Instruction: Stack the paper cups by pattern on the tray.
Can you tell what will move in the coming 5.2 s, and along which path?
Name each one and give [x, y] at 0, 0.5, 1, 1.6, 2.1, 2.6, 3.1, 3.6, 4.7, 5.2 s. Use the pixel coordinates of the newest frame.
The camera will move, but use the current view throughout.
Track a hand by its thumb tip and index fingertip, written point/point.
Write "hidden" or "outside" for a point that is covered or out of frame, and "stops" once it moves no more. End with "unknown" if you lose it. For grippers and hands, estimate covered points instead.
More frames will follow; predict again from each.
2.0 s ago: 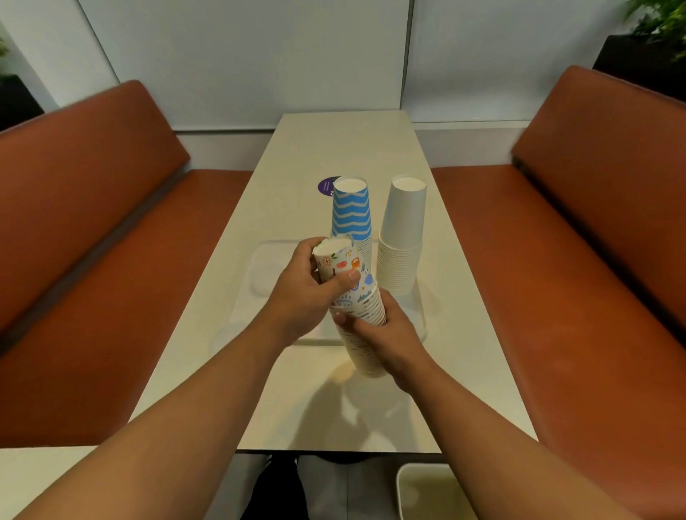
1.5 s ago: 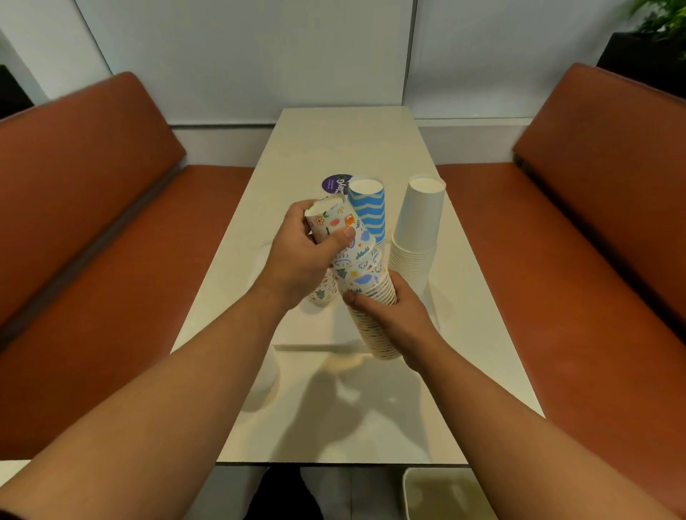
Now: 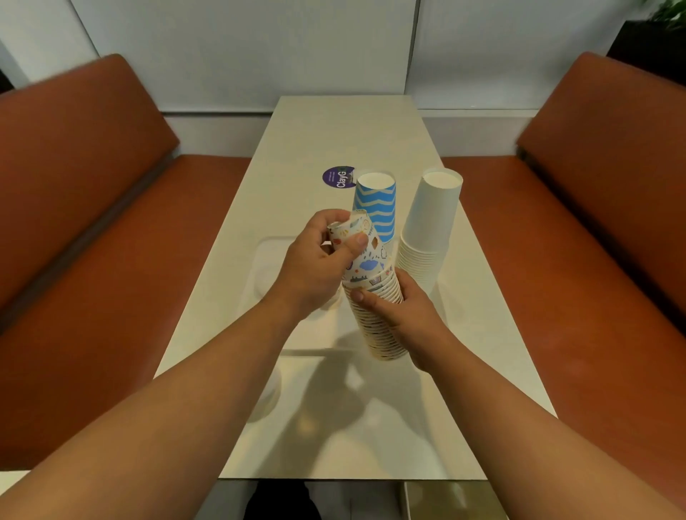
stack of colorful patterned paper cups: [377, 308] [386, 298] [381, 313] [379, 303] [377, 309] [387, 306] [385, 304] [373, 328] [381, 317] [380, 341]
colorful patterned paper cup: [359, 249] [320, 234] [322, 250] [324, 275] [324, 275] [324, 275] hidden hidden hidden hidden
colorful patterned paper cup: hidden hidden [367, 258] [347, 207] [353, 237] [308, 203] [321, 267] [315, 248] hidden hidden
colorful patterned paper cup: hidden hidden hidden hidden hidden hidden hidden [357, 276] [322, 263] [321, 266]
left hand: [360, 236]/[350, 218] [327, 230]/[311, 216] [380, 254]/[354, 233] [360, 212]/[333, 184] [366, 245]/[335, 216] [324, 205]/[287, 178] [331, 256]/[300, 233] [363, 269]/[351, 251] [332, 249]/[319, 239] [365, 304]/[336, 271]
right hand: [353, 290]/[365, 268] [370, 294]/[378, 273] [360, 295]/[367, 274] [361, 299]/[371, 278] [355, 293]/[364, 269] [374, 301]/[379, 282] [372, 299]/[376, 280] [347, 319]/[361, 291] [362, 317]/[381, 291] [353, 332]/[371, 303]

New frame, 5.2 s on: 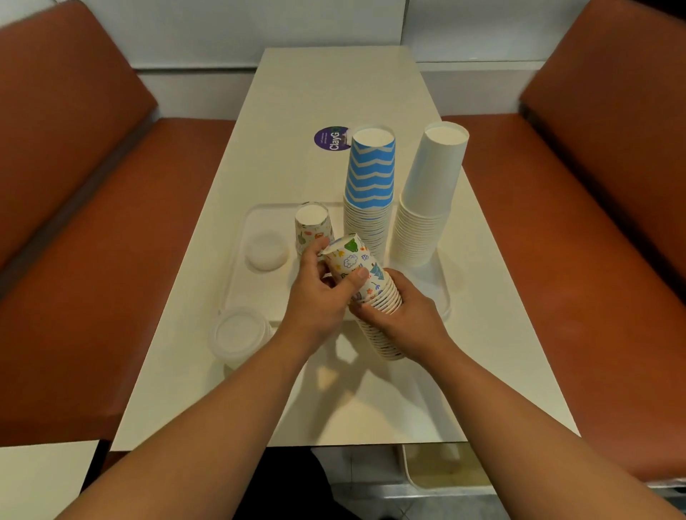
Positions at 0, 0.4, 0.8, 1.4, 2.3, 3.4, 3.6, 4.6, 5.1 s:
stack of colorful patterned paper cups: [378, 311] [376, 296] [378, 296] [383, 310] [378, 300] [384, 290] [385, 288] [384, 290] [383, 283]
colorful patterned paper cup: [355, 267] [300, 188] [313, 225] [315, 235] [315, 235] hidden hidden hidden hidden
colorful patterned paper cup: hidden hidden hidden [359, 261] [304, 182] [318, 236] [318, 236] hidden hidden
colorful patterned paper cup: hidden hidden hidden hidden hidden [303, 168] [308, 193] [314, 223] hidden
colorful patterned paper cup: hidden hidden hidden hidden hidden hidden hidden [298, 155] [313, 220]
left hand: [363, 273]/[331, 239] [313, 196]/[278, 172] [324, 226]/[299, 201] [378, 274]/[350, 248] [324, 198]/[283, 166] [331, 173]/[280, 144] [331, 202]/[285, 162] [318, 157]/[264, 122] [361, 244]/[328, 223]
right hand: [350, 302]/[369, 272] [358, 298]/[376, 271] [357, 300]/[376, 273] [356, 310]/[373, 275] [357, 305]/[374, 276] [362, 300]/[380, 273] [363, 296]/[381, 270] [373, 296]/[377, 275] [373, 283]/[372, 273]

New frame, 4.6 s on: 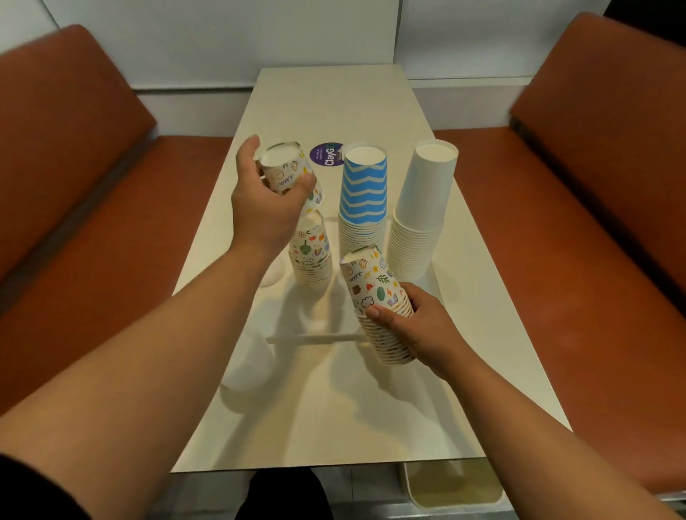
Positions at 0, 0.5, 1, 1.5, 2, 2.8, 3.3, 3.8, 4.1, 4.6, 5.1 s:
stack of colorful patterned paper cups: [379, 306] [379, 298] [375, 314] [372, 302] [372, 301] [373, 308] [372, 310] [368, 307] [373, 299] [367, 287] [375, 287]
colorful patterned paper cup: [292, 177] [306, 240] [306, 240] [306, 240] hidden hidden hidden hidden hidden hidden hidden
colorful patterned paper cup: hidden hidden [352, 271] [302, 184] [307, 229] [307, 229] hidden hidden hidden hidden hidden
colorful patterned paper cup: hidden hidden hidden hidden hidden [289, 166] [299, 220] [299, 220] [299, 220] hidden hidden
colorful patterned paper cup: hidden hidden hidden hidden hidden hidden hidden [339, 267] [335, 241] [304, 189] [306, 214]
left hand: [313, 175]/[259, 142] [356, 260]/[324, 239] [365, 269]/[352, 255] [328, 182]/[297, 170] [311, 216]/[273, 204] [310, 156]/[268, 130] [340, 245]/[314, 233] [346, 251]/[322, 239] [347, 233]/[319, 215] [314, 178]/[276, 160] [325, 210]/[293, 185]
right hand: [368, 312]/[373, 289] [368, 299]/[367, 288] [349, 319]/[358, 293] [355, 318]/[370, 293] [355, 316]/[367, 291] [357, 321]/[363, 296] [359, 318]/[357, 302] [343, 316]/[360, 284] [350, 309]/[365, 277] [354, 308]/[367, 277] [363, 307]/[375, 278]

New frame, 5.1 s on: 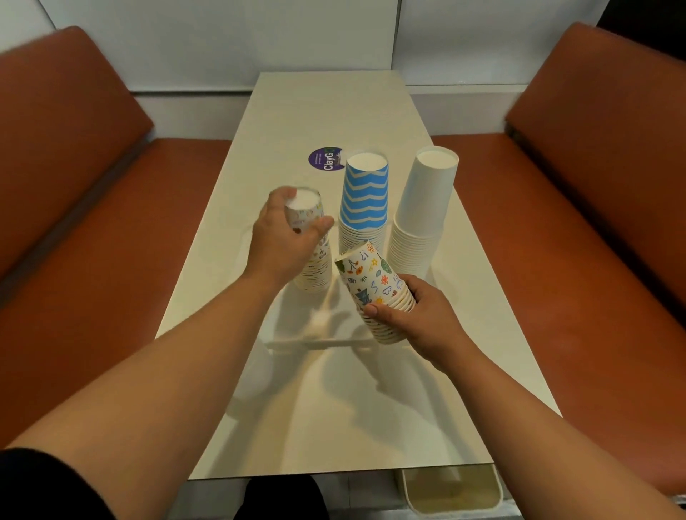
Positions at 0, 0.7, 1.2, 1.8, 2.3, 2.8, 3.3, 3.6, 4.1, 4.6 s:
stack of colorful patterned paper cups: [376, 293] [370, 295] [372, 292] [374, 295] [373, 292] [373, 283] [372, 281] [374, 280] [365, 294] [367, 281]
colorful patterned paper cup: hidden [318, 215] [304, 219] [296, 224] [296, 224] [296, 224] hidden hidden hidden hidden
colorful patterned paper cup: hidden hidden hidden [349, 269] [332, 247] [270, 159] [295, 201] [300, 219] [300, 219] hidden
colorful patterned paper cup: hidden hidden hidden hidden hidden hidden hidden hidden [321, 256] [303, 218]
left hand: [325, 215]/[294, 190] [327, 206]/[300, 189] [319, 221]/[296, 197] [359, 265]/[342, 252] [344, 239]/[321, 230] [296, 162]/[256, 136] [316, 210]/[280, 177] [314, 230]/[268, 196] [327, 245]/[304, 228] [319, 220]/[300, 194]
right hand: [364, 312]/[375, 283] [360, 315]/[366, 281] [357, 312]/[368, 278] [347, 310]/[364, 273] [349, 307]/[370, 275] [358, 306]/[379, 276] [357, 305]/[377, 274] [358, 306]/[375, 274] [343, 317]/[366, 267] [357, 312]/[374, 270]

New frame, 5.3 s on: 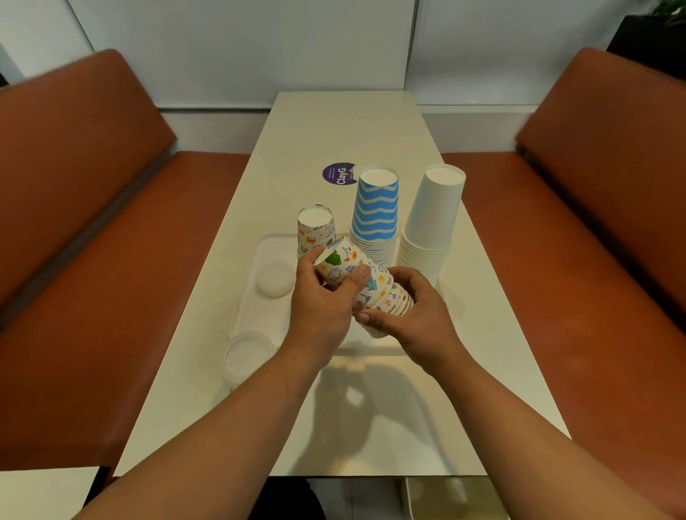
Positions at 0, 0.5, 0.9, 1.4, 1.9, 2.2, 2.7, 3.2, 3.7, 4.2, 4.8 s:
stack of colorful patterned paper cups: [386, 302] [380, 291] [376, 286] [379, 289] [378, 283] [379, 285] [377, 281] [374, 278] [382, 280] [377, 273] [377, 278]
colorful patterned paper cup: [353, 272] [313, 179] [317, 220] [317, 220] hidden hidden hidden hidden hidden hidden hidden
colorful patterned paper cup: hidden hidden hidden [328, 250] [318, 222] [315, 228] [315, 228] hidden hidden hidden hidden
colorful patterned paper cup: hidden hidden hidden hidden hidden [347, 273] [301, 172] [312, 225] [312, 225] hidden hidden
colorful patterned paper cup: hidden hidden hidden hidden hidden hidden hidden hidden [303, 185] [310, 220] [310, 220]
left hand: [362, 269]/[330, 245] [333, 186]/[291, 147] [334, 241]/[306, 226] [329, 234]/[308, 225] [333, 214]/[309, 189] [356, 263]/[332, 253] [326, 175]/[297, 150] [330, 238]/[309, 239] [317, 183]/[288, 168] [314, 207]/[286, 190] [349, 242]/[324, 234]
right hand: [355, 317]/[380, 275] [369, 312]/[384, 278] [368, 314]/[390, 277] [372, 310]/[389, 274] [380, 306]/[402, 273] [366, 305]/[390, 273] [367, 304]/[403, 270] [370, 304]/[401, 270] [376, 303]/[406, 271] [375, 294]/[406, 264] [375, 287]/[389, 261]

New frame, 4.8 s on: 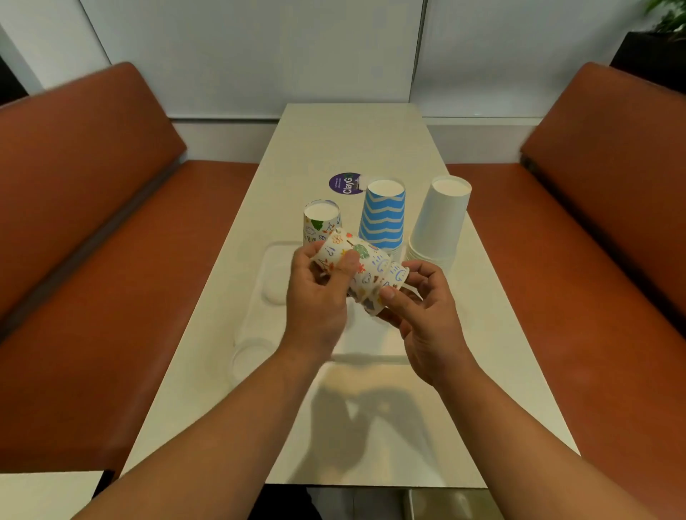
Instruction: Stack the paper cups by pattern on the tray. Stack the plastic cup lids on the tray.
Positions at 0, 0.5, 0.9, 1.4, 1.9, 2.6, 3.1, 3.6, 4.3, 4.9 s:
colorful patterned paper cup: [352, 262] [317, 200] [324, 225] [324, 225] hidden hidden hidden hidden hidden hidden
colorful patterned paper cup: hidden [384, 277] [375, 266] [315, 170] [324, 225] stops
stack of translucent plastic lids: [253, 361] [253, 361] [253, 361] [253, 361] [253, 361] [287, 400] [272, 408] [268, 382] [337, 315] [380, 317]
left hand: [357, 250]/[333, 242] [333, 202]/[309, 180] [359, 249]/[338, 239] [332, 174]/[304, 151] [322, 232]/[308, 203] [309, 389]/[300, 347] [314, 402]/[299, 351] [336, 366]/[317, 318] [366, 324]/[356, 263] [388, 318]/[376, 248]
right hand: [382, 295]/[396, 269] [395, 295]/[411, 273] [387, 279]/[393, 269] [347, 371]/[363, 317] [348, 388]/[361, 328] [309, 370]/[310, 371] [303, 354]/[292, 374] [314, 317]/[299, 324] [360, 304]/[348, 281] [388, 304]/[357, 287]

